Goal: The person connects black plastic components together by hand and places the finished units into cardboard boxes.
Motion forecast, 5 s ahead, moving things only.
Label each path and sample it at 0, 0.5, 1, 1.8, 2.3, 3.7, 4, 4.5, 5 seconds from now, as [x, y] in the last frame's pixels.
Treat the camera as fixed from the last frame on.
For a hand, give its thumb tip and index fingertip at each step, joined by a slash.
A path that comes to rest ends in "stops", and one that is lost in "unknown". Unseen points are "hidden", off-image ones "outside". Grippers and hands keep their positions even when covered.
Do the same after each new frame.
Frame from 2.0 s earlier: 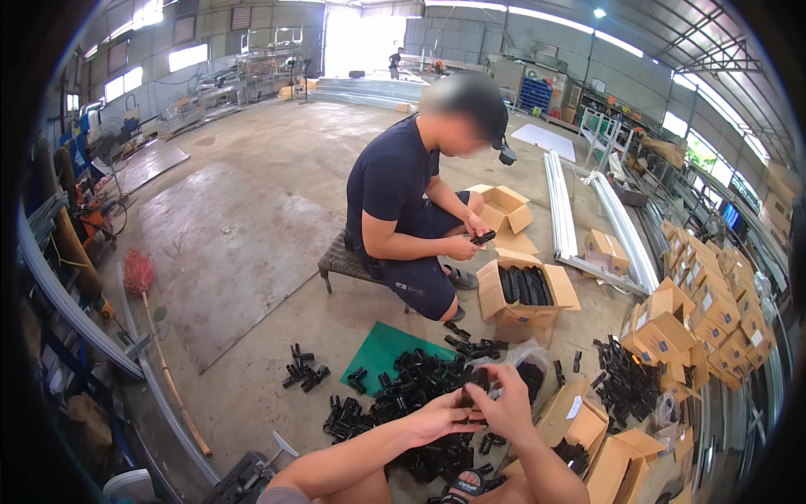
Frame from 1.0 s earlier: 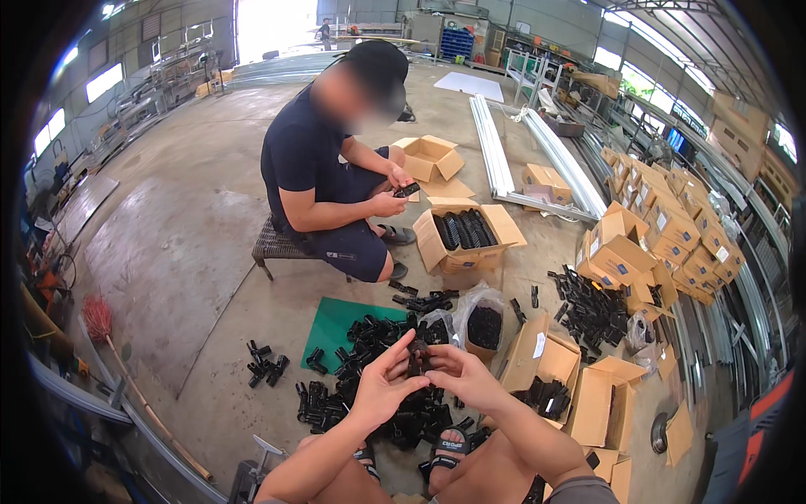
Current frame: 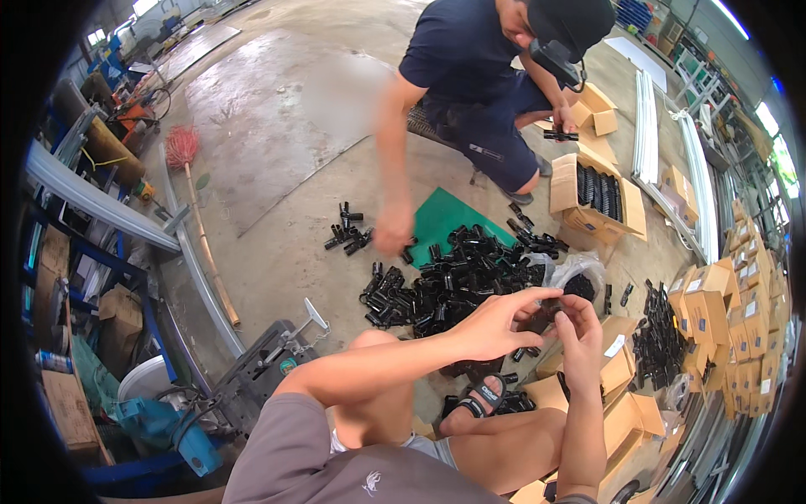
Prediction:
black plastic pipe connector: [542, 315] [539, 325] [539, 320] [535, 322] [523, 303] [504, 296] [504, 282] [507, 314] [512, 311]
left hand: [535, 343]/[560, 293] [534, 348]/[561, 299] [538, 347]/[559, 297] [537, 347]/[550, 299] [532, 312]/[528, 279] [502, 306]/[505, 272] [507, 291]/[503, 261] [500, 329]/[525, 299] [498, 335]/[529, 277]
right hand: [559, 316]/[562, 297] [562, 315]/[562, 300] [559, 312]/[559, 299] [555, 314]/[552, 301] [588, 296]/[580, 296] [558, 311]/[557, 309] [562, 308]/[567, 305] [566, 286]/[565, 280] [524, 315]/[525, 305]

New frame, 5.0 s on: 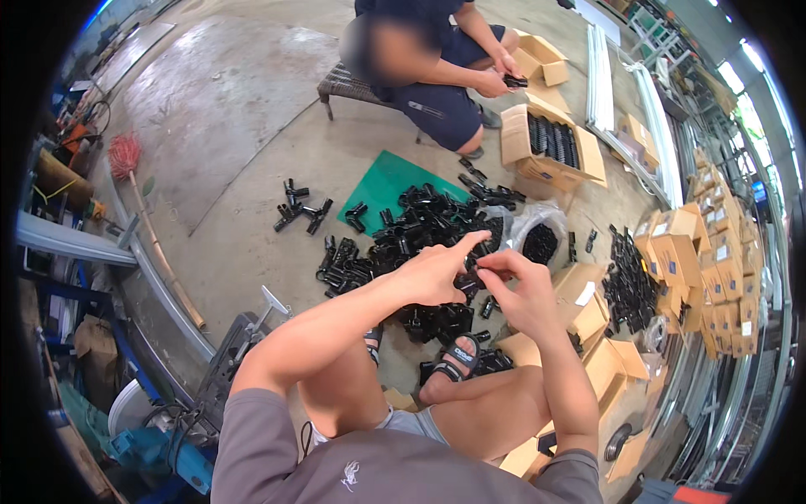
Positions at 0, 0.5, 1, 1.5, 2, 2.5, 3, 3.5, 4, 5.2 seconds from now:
black plastic pipe connector: [472, 272] [468, 280] [469, 272] [447, 245] [442, 244] [447, 240] [484, 223] [489, 245] [498, 244] [521, 255]
left hand: [461, 299]/[486, 234] [454, 306]/[482, 251] [459, 291]/[455, 254] [451, 253]/[436, 237] [447, 257]/[434, 238] [452, 254]/[440, 236] [485, 245]/[468, 227] [487, 269]/[470, 248] [493, 271]/[477, 251] [517, 285]/[502, 265]
right hand: [485, 275]/[485, 264] [471, 291]/[469, 285] [494, 266]/[488, 260] [523, 244]/[521, 242] [488, 246]/[487, 247] [497, 235]/[497, 234] [498, 238]/[495, 228] [507, 259]/[506, 245] [512, 261]/[511, 247] [536, 267]/[530, 263]

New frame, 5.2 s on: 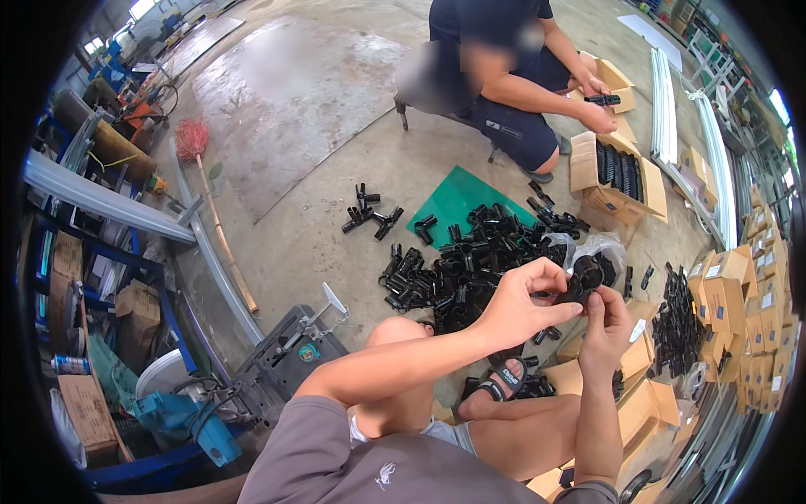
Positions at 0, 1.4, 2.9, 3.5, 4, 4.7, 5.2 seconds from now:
black plastic pipe connector: [581, 282] [559, 288] [609, 382] [607, 386] [561, 410] hidden hidden
black plastic pipe connector: hidden hidden hidden hidden hidden [594, 369] [614, 377]
left hand: [574, 310]/[562, 289] [553, 304]/[545, 284] [541, 330]/[545, 317] [539, 335]/[545, 323] [517, 337]/[526, 322] [515, 324]/[524, 312] [527, 338]/[550, 309]
right hand: [593, 295]/[588, 291] [616, 291]/[577, 314] [633, 375]/[615, 382] [630, 379]/[623, 384] [562, 413]/[566, 421] [597, 361]/[601, 363] [635, 370]/[632, 364]

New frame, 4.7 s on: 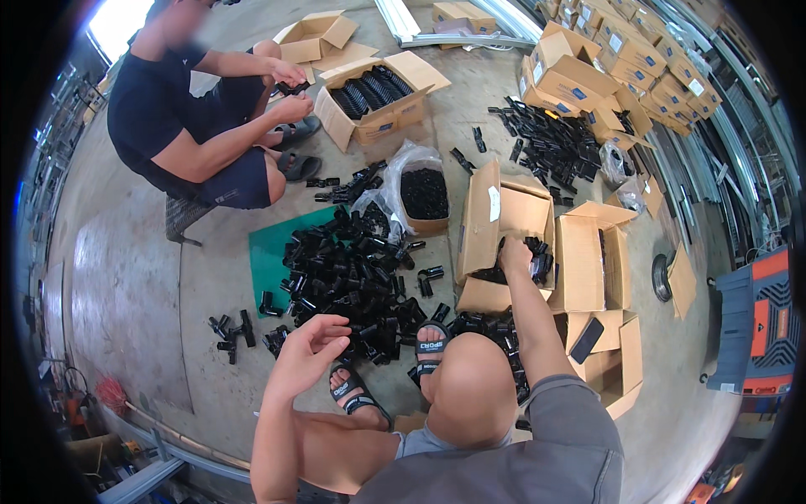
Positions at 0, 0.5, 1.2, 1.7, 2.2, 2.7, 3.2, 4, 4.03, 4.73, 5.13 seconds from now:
black plastic pipe connector: [506, 256] [512, 263] [296, 291] [309, 297] [335, 314] [335, 326] [345, 327] [309, 328] [309, 327] [308, 317] [328, 319]
left hand: [344, 342]/[345, 322] [356, 349]/[351, 307] [296, 316]/[265, 277] [324, 323]/[296, 274] [351, 345]/[323, 283] [350, 346]/[329, 290] [357, 352]/[340, 295] [324, 338]/[320, 294] [323, 336]/[319, 293] [324, 329]/[299, 264] [334, 336]/[307, 265]
right hand: [502, 248]/[508, 245] [524, 240]/[519, 235] [334, 288]/[322, 268] [328, 313]/[328, 284] [333, 307]/[329, 272] [338, 315]/[329, 281] [348, 317]/[335, 289] [441, 204]/[439, 203] [440, 204]/[438, 203] [421, 203]/[422, 199] [335, 304]/[334, 297]

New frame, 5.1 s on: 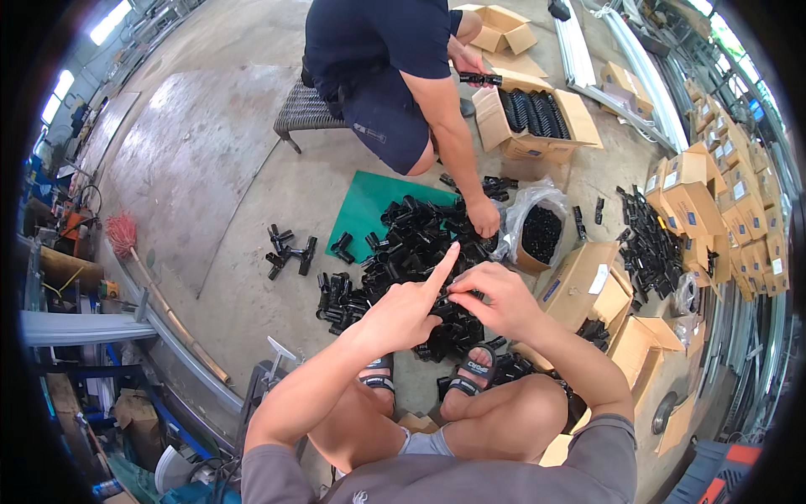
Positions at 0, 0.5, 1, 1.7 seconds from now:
black plastic pipe connector: [442, 306] [446, 339] [442, 318] [410, 292]
left hand: [432, 322]/[451, 246] [439, 343]/[455, 273] [434, 336]/[428, 296] [416, 303]/[406, 282]
right hand: [459, 298]/[460, 290] [451, 330]/[452, 324] [451, 316]/[452, 305] [502, 252]/[504, 252]

